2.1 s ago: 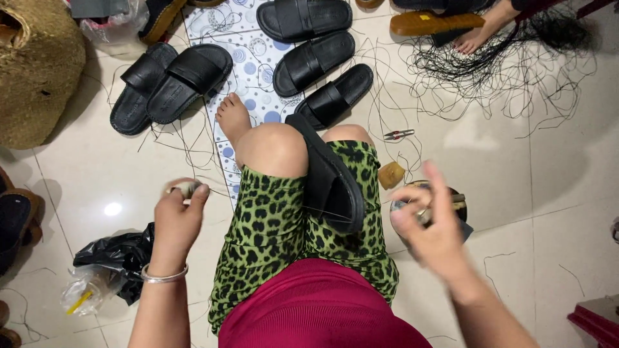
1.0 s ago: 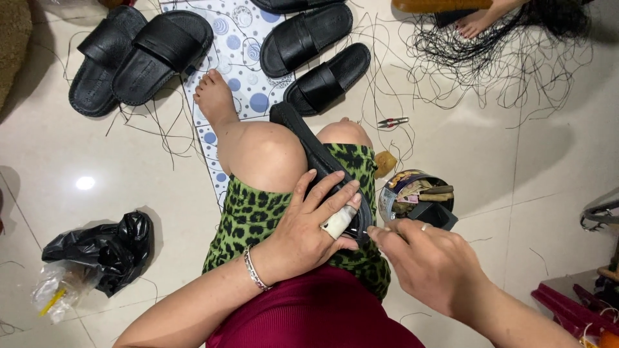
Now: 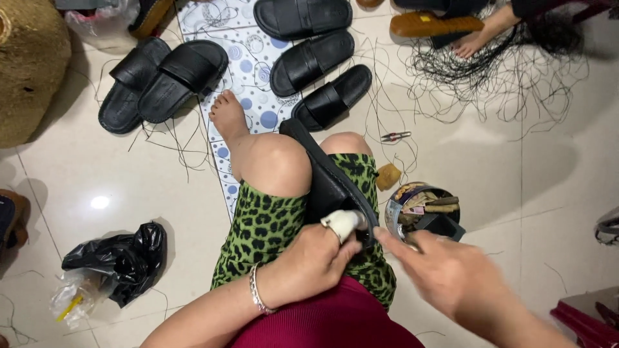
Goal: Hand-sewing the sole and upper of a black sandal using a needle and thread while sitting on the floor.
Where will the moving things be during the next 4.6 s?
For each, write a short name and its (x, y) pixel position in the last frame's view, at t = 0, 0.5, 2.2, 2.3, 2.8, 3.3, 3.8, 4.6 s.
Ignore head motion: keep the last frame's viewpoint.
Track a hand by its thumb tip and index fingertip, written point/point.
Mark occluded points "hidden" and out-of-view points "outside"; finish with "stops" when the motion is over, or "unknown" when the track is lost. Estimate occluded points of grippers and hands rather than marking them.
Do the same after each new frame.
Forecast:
black slide sandal: (332, 182) (335, 186) (339, 192) (339, 192) (333, 184) (333, 184) (333, 189) (336, 181)
metal sewing awl: (404, 241) hidden hidden (416, 249) (409, 243) (373, 240) (381, 243) (398, 241)
black sewing thread: (373, 253) (388, 262) (210, 194) (295, 225) (357, 240) (353, 239) (363, 243) (358, 246)
left hand: (353, 248)/(361, 225) (334, 219)/(342, 202) (164, 174)/(162, 186) (177, 179)/(167, 185) (367, 250)/(359, 207) (356, 248)/(352, 217) (354, 255)/(365, 234) (351, 245)/(358, 224)
right hand: (412, 265)/(388, 236) (399, 278)/(405, 297) (426, 260)/(407, 228) (415, 263)/(392, 238) (416, 256)/(387, 236) (380, 244)/(379, 229) (397, 255)/(385, 235) (376, 268)/(364, 250)

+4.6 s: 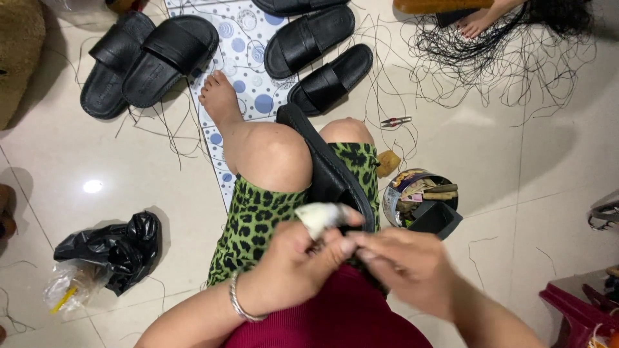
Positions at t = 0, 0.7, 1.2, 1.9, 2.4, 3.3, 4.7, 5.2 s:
black slide sandal: (330, 174) (332, 185) (332, 185) (332, 185) (332, 185) (338, 155) (327, 181) (319, 178)
metal sewing awl: (396, 230) (413, 228) (432, 237) (422, 232) hidden hidden (388, 248) (386, 247)
black sewing thread: (354, 237) (350, 240) (335, 237) (323, 225) (315, 216) (213, 196) hidden hidden
left hand: (347, 240)/(355, 218) (326, 254)/(290, 263) (315, 249)/(292, 258) (301, 229)/(327, 225) (226, 183)/(253, 181) (194, 212)/(207, 225) (352, 264)/(342, 204) (353, 258)/(345, 205)
right hand: (373, 258)/(361, 240) (386, 231)/(378, 214) (405, 243)/(396, 216) (404, 229)/(402, 192) (402, 205)/(397, 239) (365, 192)/(376, 160) (397, 264)/(370, 243) (396, 258)/(365, 238)

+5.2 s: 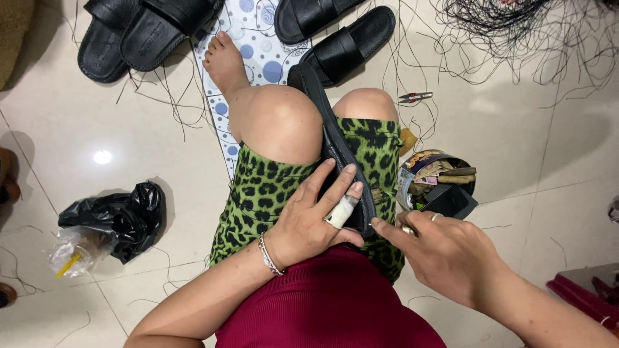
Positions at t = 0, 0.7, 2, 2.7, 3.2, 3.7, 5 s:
black slide sandal: (336, 153) (338, 160) (341, 166) (341, 166) (341, 166) (338, 158) (330, 157)
metal sewing awl: (401, 229) (376, 222) (551, 197) hidden hidden (395, 230) (368, 223)
black sewing thread: hidden (354, 222) (497, 183) (394, 194) (208, 200) (351, 228) hidden
left hand: (365, 239)/(360, 184) (354, 267)/(359, 255) (321, 232)/(319, 229) (225, 150)/(260, 165) (191, 169)/(192, 173) (361, 246)/(350, 187) (349, 262)/(346, 257)
right hand: (411, 241)/(380, 219) (388, 230)/(385, 218) (514, 179)/(517, 182) (420, 200)/(413, 237) (424, 239)/(410, 202) (409, 241)/(379, 225) (382, 229)/(378, 212)

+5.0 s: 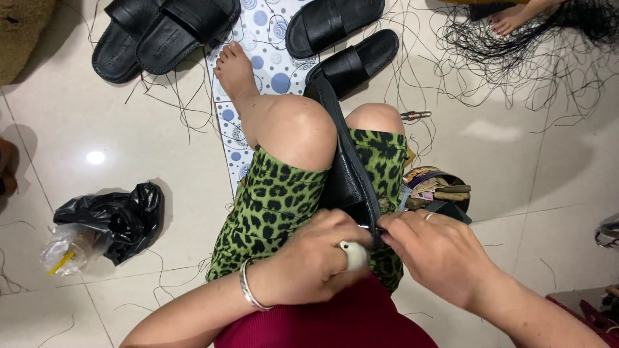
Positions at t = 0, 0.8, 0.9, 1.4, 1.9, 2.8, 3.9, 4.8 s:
black slide sandal: (346, 162) (352, 164) (348, 165) (356, 155) (348, 170) (349, 165) (344, 168) (364, 141)
metal sewing awl: (377, 230) hidden hidden hidden (429, 223) hidden hidden hidden
black sewing thread: hidden hidden (408, 230) (381, 225) (355, 221) (393, 236) (350, 225) hidden
left hand: (360, 265)/(357, 261) (362, 229)/(370, 192) (357, 221)/(365, 202) (359, 218)/(370, 207) (274, 194)/(270, 193) (368, 239)/(361, 227) (221, 149)/(259, 154) (231, 198)/(247, 213)
right hand: (391, 237)/(388, 220) (421, 246)/(406, 238) (405, 243)/(401, 255) (420, 214)/(428, 213) (409, 217)/(406, 208) (401, 237)/(387, 225) (414, 203)/(405, 235) (380, 202)/(386, 177)

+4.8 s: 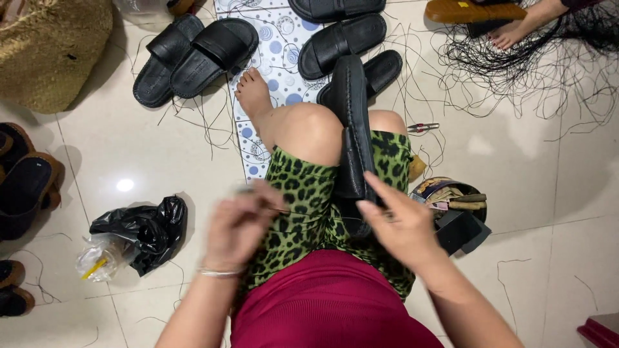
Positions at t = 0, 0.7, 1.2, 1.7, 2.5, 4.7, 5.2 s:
black slide sandal: (352, 143) (342, 135) (340, 131) (337, 137) stops
metal sewing awl: hidden (392, 218) (388, 215) (365, 216) (366, 220) hidden (423, 202)
black sewing thread: hidden hidden hidden (344, 214) (346, 215) (384, 223) (353, 189)
left hand: (232, 196)/(246, 210) (357, 231)/(350, 177) (358, 226)/(354, 176) (344, 225)/(344, 209) (329, 270)/(335, 261) (207, 127)/(239, 133) (312, 217)/(318, 202)
right hand: (371, 199)/(374, 174) (399, 235)/(371, 215) (395, 227)/(373, 207) (373, 221)/(368, 201) (374, 229)/(371, 212) (393, 229)/(379, 231) (402, 219)/(395, 176)

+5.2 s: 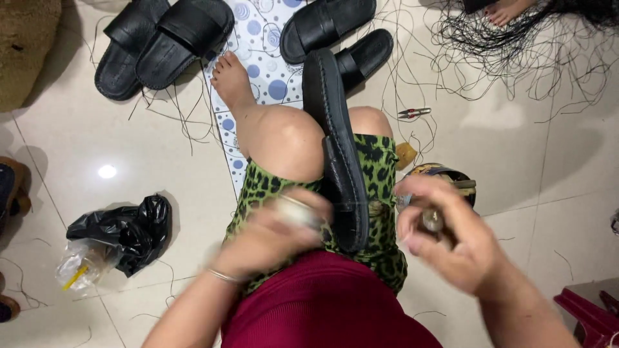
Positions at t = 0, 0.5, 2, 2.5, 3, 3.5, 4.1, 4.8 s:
black slide sandal: (339, 152) (336, 147) (330, 147) (333, 151) (333, 140) (328, 153) (325, 145) (333, 155)
metal sewing awl: (431, 222) (390, 229) (361, 223) (406, 233) (381, 225) hidden hidden hidden
black sewing thread: (353, 204) (339, 225) (341, 226) (365, 218) (386, 211) hidden hidden hidden
left hand: (308, 233)/(314, 216) (340, 233)/(319, 187) (333, 257)/(340, 243) (343, 227)/(343, 204) (359, 237)/(338, 179) (249, 238)/(245, 241) (322, 244)/(295, 254) (326, 251)/(303, 262)
right hand: (407, 240)/(400, 192) (399, 238)/(370, 220) (370, 229)/(367, 213) (419, 244)/(376, 222) (388, 226)/(368, 209) (564, 244)/(559, 232) (350, 248)/(336, 232) (351, 253)/(331, 240)

